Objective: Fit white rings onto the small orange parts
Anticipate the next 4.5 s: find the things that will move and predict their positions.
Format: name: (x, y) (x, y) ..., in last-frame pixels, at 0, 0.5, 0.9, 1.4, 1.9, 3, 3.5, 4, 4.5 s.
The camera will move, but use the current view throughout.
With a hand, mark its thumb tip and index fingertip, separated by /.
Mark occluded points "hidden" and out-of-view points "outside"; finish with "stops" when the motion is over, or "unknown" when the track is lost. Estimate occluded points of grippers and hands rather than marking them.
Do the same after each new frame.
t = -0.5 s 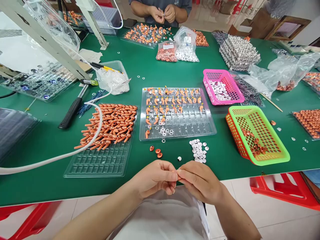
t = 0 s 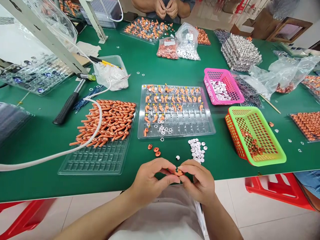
left hand: (178, 176)/(176, 172) (173, 178)/(183, 172) (171, 179)/(182, 173) (168, 178)/(179, 175) (168, 179)/(181, 177) (167, 178)/(178, 177) (167, 177)/(178, 175) (167, 176)/(178, 174) (166, 175)/(176, 173)

